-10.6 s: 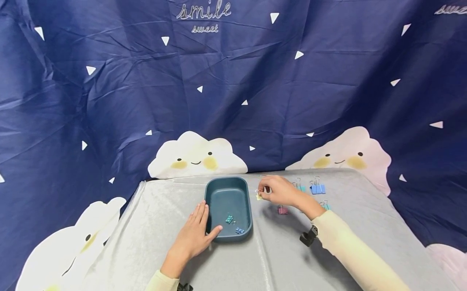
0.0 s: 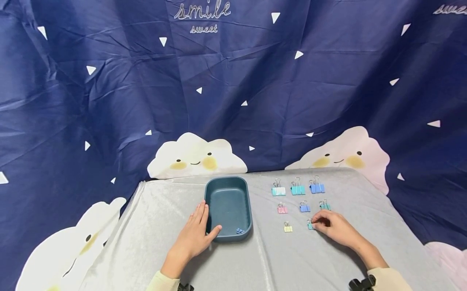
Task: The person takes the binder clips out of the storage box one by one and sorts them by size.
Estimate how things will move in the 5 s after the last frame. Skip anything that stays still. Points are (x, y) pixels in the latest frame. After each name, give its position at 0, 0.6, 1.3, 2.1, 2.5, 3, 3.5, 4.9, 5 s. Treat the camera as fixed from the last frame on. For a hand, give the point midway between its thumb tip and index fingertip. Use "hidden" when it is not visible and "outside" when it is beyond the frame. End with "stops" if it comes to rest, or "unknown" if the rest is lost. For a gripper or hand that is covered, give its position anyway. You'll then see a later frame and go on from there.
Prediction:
small blue binder clip: (239, 231) (239, 231) (239, 231) hidden hidden hidden (238, 231) (250, 209) (254, 207)
right hand: (317, 224) (310, 209) (266, 202) (232, 223) (238, 230) (246, 233) (241, 229) (254, 208) (258, 206)

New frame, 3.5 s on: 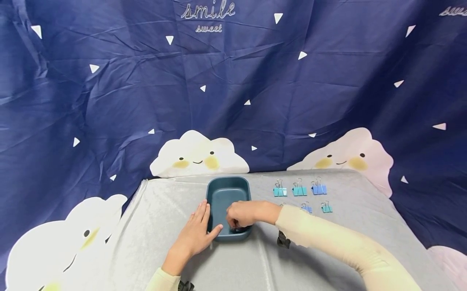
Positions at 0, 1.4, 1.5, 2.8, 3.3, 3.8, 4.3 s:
small blue binder clip: (238, 229) (250, 206) (255, 204) (312, 205) (330, 215) (332, 226) (331, 226)
right hand: (241, 226) (254, 204) (258, 203) (319, 205) (338, 213) (340, 224) (338, 224)

